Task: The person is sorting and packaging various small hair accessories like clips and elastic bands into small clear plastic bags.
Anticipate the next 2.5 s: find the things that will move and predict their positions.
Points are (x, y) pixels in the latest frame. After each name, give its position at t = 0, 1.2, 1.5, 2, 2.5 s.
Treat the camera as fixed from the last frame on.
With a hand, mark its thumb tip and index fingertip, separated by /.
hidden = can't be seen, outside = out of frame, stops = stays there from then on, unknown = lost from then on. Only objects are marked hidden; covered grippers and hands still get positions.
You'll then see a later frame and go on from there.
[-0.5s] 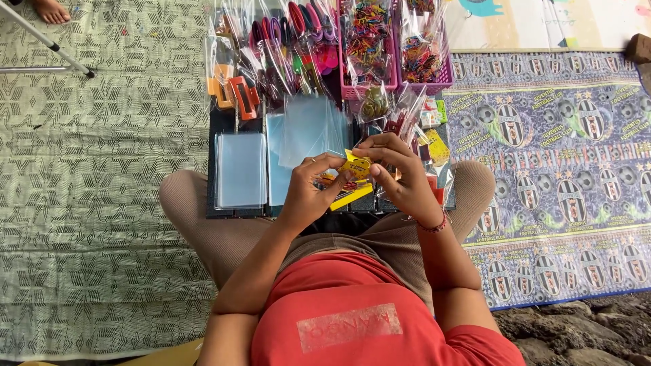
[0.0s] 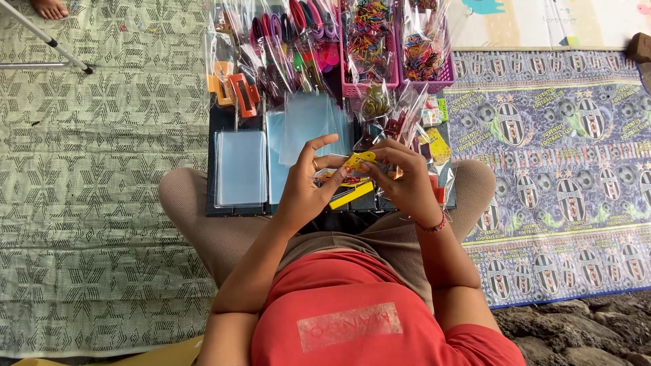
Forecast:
clear bag of colorful elastic bands with yellow label: (350, 171) (345, 170) (343, 171) (344, 170) (310, 158)
left hand: (346, 172)/(338, 139) (336, 162)/(335, 161) (335, 162)/(333, 161) (342, 166)/(340, 159) (305, 152)/(299, 149)
right hand: (362, 163)/(358, 159) (357, 165)/(354, 158) (354, 164)/(351, 157) (354, 161)/(348, 150) (342, 194)/(339, 179)

